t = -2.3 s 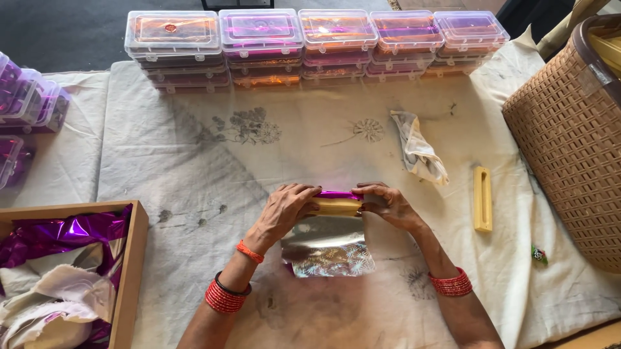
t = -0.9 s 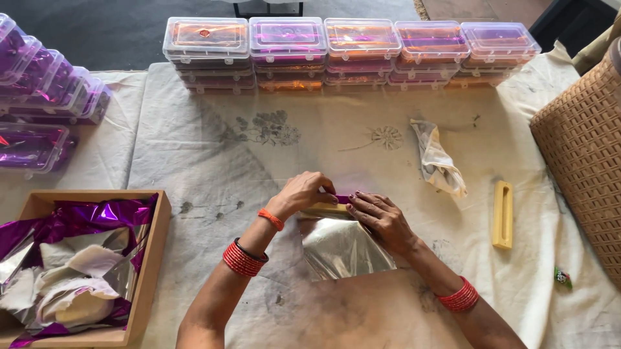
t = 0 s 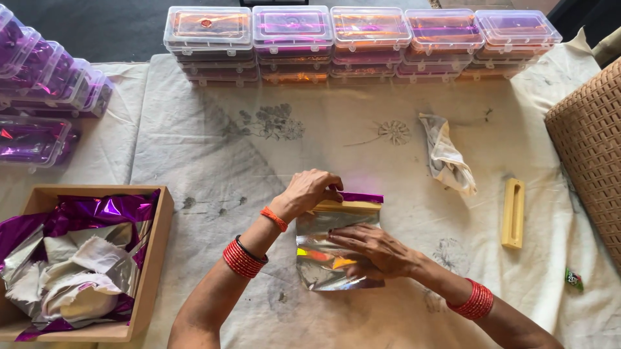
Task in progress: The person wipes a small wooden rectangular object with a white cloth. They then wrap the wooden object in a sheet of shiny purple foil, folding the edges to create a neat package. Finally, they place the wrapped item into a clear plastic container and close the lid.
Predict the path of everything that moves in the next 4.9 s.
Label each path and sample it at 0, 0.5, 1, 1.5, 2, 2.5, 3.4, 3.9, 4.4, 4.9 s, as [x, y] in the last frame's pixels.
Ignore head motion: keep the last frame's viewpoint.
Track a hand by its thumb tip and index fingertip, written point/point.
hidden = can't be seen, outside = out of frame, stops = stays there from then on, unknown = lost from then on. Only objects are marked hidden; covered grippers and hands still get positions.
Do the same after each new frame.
wooden rectangular block: [343, 207] [344, 207] [344, 206] [346, 211] [351, 217] [354, 222] [357, 219] [356, 220] hidden hidden
left hand: [342, 197]/[339, 189] [339, 193]/[340, 187] [344, 198]/[338, 190] [342, 202]/[330, 197] [331, 214]/[336, 206] [333, 217]/[339, 204] [338, 212]/[342, 194] [338, 214]/[342, 194] [341, 213]/[344, 202] [340, 216]/[343, 205]
right hand: [345, 266]/[329, 236] [330, 258]/[314, 234] [353, 321]/[328, 295] [353, 323]/[329, 298] [354, 323]/[329, 298] [354, 323]/[330, 297] [376, 279]/[371, 267] [372, 271]/[362, 263] [376, 272]/[367, 264] [371, 261]/[347, 243]

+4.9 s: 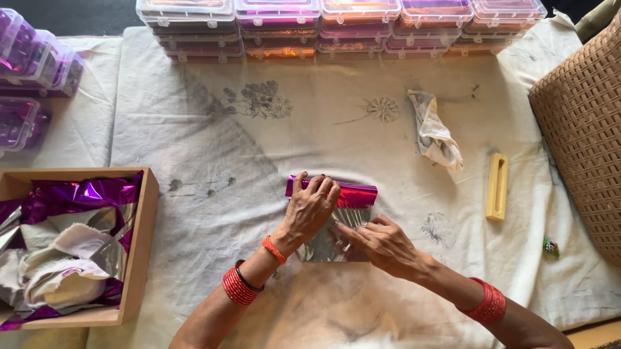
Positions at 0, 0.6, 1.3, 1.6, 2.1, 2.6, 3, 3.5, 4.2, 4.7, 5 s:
left hand: [331, 196]/[333, 185] [330, 205]/[335, 186] [327, 199]/[337, 183] [324, 203]/[333, 185] [325, 205]/[328, 185] [323, 206]/[331, 191] [328, 204]/[331, 194] [324, 209]/[330, 193] [323, 213]/[334, 189] stops
right hand: [361, 240]/[338, 223] [358, 210]/[363, 180] [359, 212]/[362, 184] [361, 212]/[362, 185] [360, 213]/[362, 185] [361, 214]/[376, 176] [381, 222]/[388, 173] [334, 267]/[326, 252] [342, 259]/[335, 253] stops

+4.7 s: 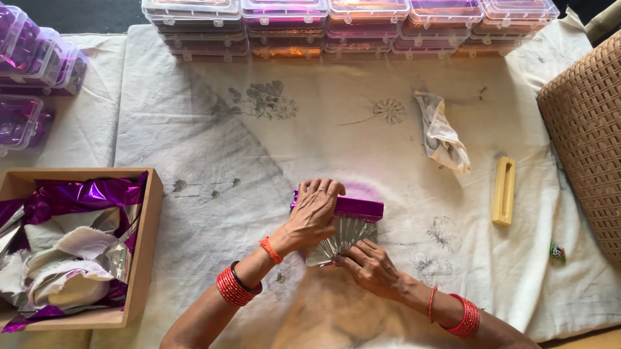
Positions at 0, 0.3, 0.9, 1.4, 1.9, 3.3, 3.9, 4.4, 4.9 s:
shiny purple foil sheet: [342, 222] [340, 221] [339, 222] [339, 227] [336, 226] [322, 223] [319, 222] [316, 221] [332, 225]
left hand: [333, 217]/[337, 192] [332, 216]/[334, 199] [322, 227]/[335, 205] [325, 227]/[331, 205] [325, 234]/[331, 232] [314, 250]/[303, 225] [298, 217]/[290, 220] [328, 237]/[340, 215] [324, 234]/[321, 209]
right hand: [341, 263]/[337, 259] [343, 262]/[338, 258] [344, 262]/[338, 255] [346, 254]/[341, 251] [348, 224]/[343, 217] [341, 216]/[341, 215] [338, 217]/[339, 216] [341, 220]/[341, 211] [340, 216]/[343, 210]

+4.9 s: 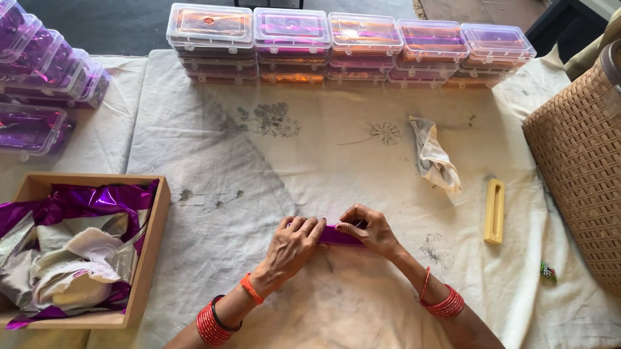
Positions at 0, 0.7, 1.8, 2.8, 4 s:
left hand: [324, 243]/[321, 219] [312, 236]/[321, 216] [315, 242]/[326, 222] [318, 245]/[324, 228] [326, 250]/[328, 230]
right hand: [339, 227]/[343, 221] [339, 228]/[343, 225] [343, 223]/[343, 221] [379, 255]/[366, 233] [363, 256]/[354, 225]

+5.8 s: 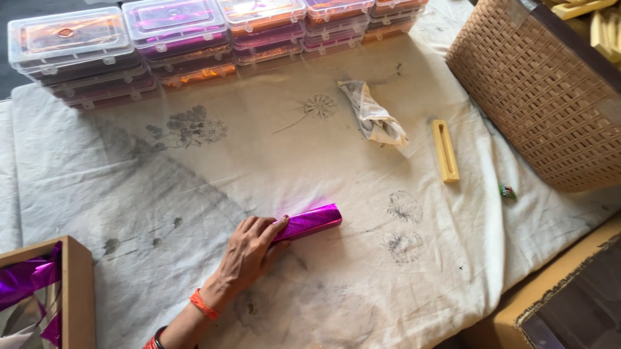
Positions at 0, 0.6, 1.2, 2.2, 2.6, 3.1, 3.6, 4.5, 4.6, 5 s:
shiny purple foil sheet: [303, 224] [225, 191] [222, 190] [209, 187] [206, 187] [207, 188] [251, 219] [288, 206] [291, 199] [305, 189]
clear plastic container with hinged lid: hidden [338, 218] [283, 238] [283, 238] [274, 232] [282, 221] [307, 198] stops
left hand: [285, 242]/[285, 218] [208, 205]/[220, 200] [205, 205]/[217, 197] [192, 201]/[203, 195] [188, 202]/[199, 197] [187, 203]/[206, 194] [218, 237]/[239, 224] [267, 205]/[277, 205] [271, 197]/[281, 198] [262, 185]/[267, 199]

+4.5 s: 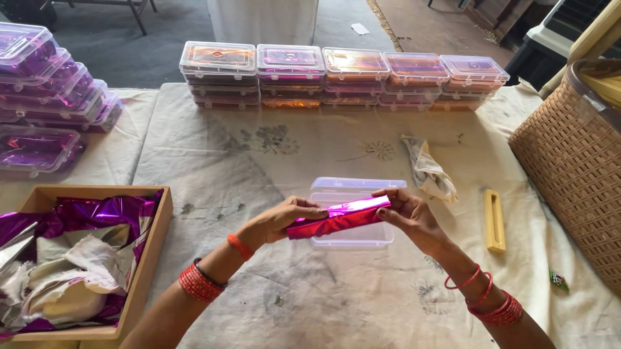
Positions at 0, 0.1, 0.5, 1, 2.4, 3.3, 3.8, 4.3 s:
shiny purple foil sheet: [339, 217] [343, 212] [356, 208] [356, 212] [358, 212] [361, 211] [347, 212] [344, 206]
clear plastic container with hinged lid: [354, 218] [354, 218] [354, 218] [354, 218] [354, 218] [354, 218] [354, 218] [381, 199]
left hand: [321, 211]/[328, 216] [327, 205]/[333, 211] [323, 192]/[321, 209] [327, 188]/[306, 189] [369, 225]/[366, 198] [361, 212]/[375, 187] [352, 215]/[367, 194] [351, 221]/[368, 207]
right hand: [381, 212]/[374, 196] [386, 206]/[378, 194] [399, 203]/[390, 200] [393, 203]/[387, 205] [388, 199]/[381, 202] [389, 199]/[383, 203] [405, 203]/[399, 177] [402, 216]/[389, 204]

